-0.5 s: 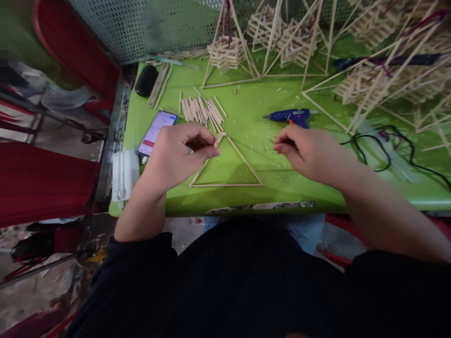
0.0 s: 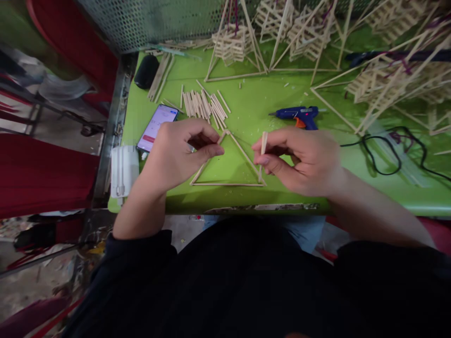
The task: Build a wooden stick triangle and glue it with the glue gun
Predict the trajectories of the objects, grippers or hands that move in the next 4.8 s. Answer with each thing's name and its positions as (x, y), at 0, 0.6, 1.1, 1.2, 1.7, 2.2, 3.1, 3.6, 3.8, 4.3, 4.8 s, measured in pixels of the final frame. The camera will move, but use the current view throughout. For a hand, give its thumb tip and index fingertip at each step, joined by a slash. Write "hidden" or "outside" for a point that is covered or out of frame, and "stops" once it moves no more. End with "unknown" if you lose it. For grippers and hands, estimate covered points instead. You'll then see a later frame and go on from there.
long wooden stick: (262, 156) (251, 160) (241, 154) stops
left hand: (223, 148)/(215, 146) (222, 148)/(215, 147) (222, 147)/(215, 147) (223, 147)/(215, 147) (220, 148)/(214, 147) (225, 146)/(215, 148) (225, 150)/(220, 129) (223, 150)/(223, 126) stops
right hand: (256, 158)/(252, 155) (244, 161)/(241, 158) (238, 157)/(230, 155) (238, 157)/(231, 155) (240, 153)/(231, 147) (240, 154)/(232, 148) (241, 154)/(234, 151) (241, 154)/(233, 151) (241, 154)/(233, 151) (241, 154)/(233, 150) (240, 158)/(236, 151)

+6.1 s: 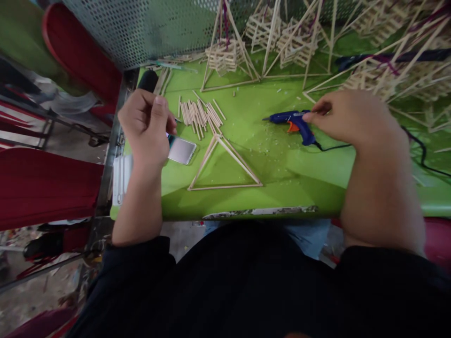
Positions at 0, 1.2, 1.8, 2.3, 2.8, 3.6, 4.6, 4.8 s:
blue hot glue gun: (297, 119) (297, 119) (297, 119) (297, 119) (296, 119) (328, 66) (270, 127) (270, 129)
left hand: (165, 101)/(169, 110) (218, 140)/(217, 139) (223, 141)/(216, 137) (220, 141)/(216, 138) (207, 131)/(211, 128) (200, 130)/(207, 128) (214, 155)/(212, 153) (214, 156)/(211, 153)
right hand: (304, 119)/(310, 116) (289, 140)/(294, 138) (266, 185)/(268, 185) (268, 180)/(272, 182) (291, 135)/(316, 132) (305, 120)/(299, 99) (285, 150)/(276, 142) (283, 149)/(276, 144)

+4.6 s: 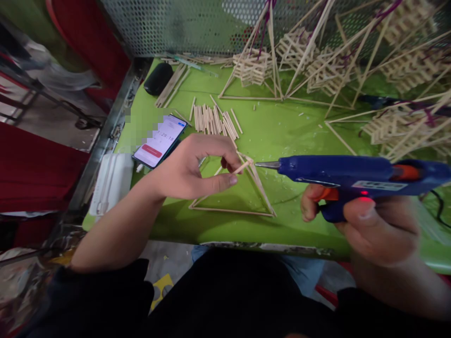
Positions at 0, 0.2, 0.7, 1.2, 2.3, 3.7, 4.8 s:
blue hot glue gun: (352, 178) (353, 180) (342, 173) (338, 171) (338, 175) hidden outside
left hand: (240, 182)/(237, 179) (240, 184)/(236, 179) (232, 175)/(235, 170) (228, 169)/(232, 165) (228, 170)/(232, 163) (229, 169)/(233, 166) (172, 82)/(170, 115)
right hand: (349, 203)/(335, 189) (348, 202)/(334, 191) (341, 192)/(320, 190) (343, 191)/(324, 192) (341, 202)/(327, 193) unknown

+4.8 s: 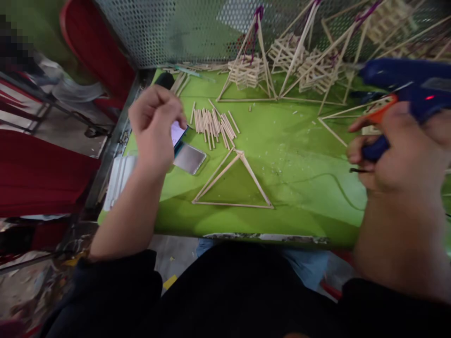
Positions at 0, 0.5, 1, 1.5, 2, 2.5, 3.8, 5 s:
blue hot glue gun: (412, 86) (311, 130) (313, 135) (314, 135) (320, 133) (316, 140) (314, 149) (314, 150)
left hand: (174, 92)/(173, 119) (151, 82)/(153, 109) (165, 134)/(176, 122) (160, 134)/(173, 125) (158, 128)/(168, 117) (164, 117)/(163, 111) (195, 116)/(193, 128) (148, 249)/(140, 226)
right hand: (376, 102)/(377, 116) (298, 141)/(305, 153) (302, 144)/(316, 158) (304, 145)/(311, 155) (310, 145)/(322, 157) (304, 148)/(325, 163) (318, 155)/(333, 153) (286, 288)/(283, 286)

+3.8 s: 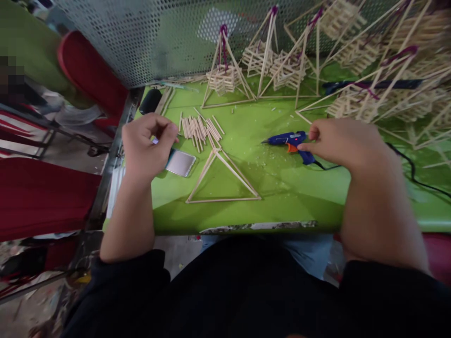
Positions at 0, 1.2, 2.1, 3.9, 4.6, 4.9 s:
blue hot glue gun: (294, 141) (281, 130) stops
left hand: (176, 125)/(176, 135) (146, 245)/(140, 228) (145, 234)/(163, 210) (153, 245)/(147, 247) (143, 96)/(165, 113) (177, 110)/(183, 123)
right hand: (298, 146)/(311, 142) (277, 271)/(276, 270) (313, 229)/(297, 216) (297, 244)/(292, 248) (300, 97)/(273, 124) (250, 138)/(250, 149)

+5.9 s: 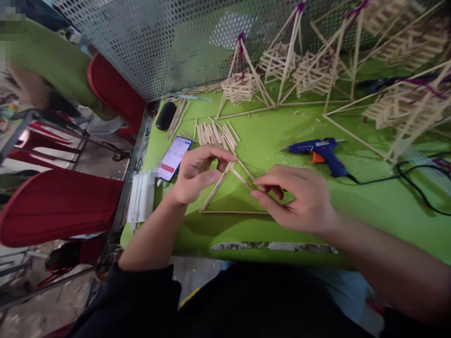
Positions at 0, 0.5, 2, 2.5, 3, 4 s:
blue hot glue gun: (319, 148) (319, 148) (319, 148) (321, 149) (323, 151) (380, 102)
triangular wooden stick frame: (234, 190) (235, 188) hidden (232, 182) stops
right hand: (253, 191)/(257, 193) (250, 190)/(253, 192) (299, 147)/(305, 142) (309, 140)/(342, 148) (313, 164)/(337, 165) (359, 130)/(387, 130)

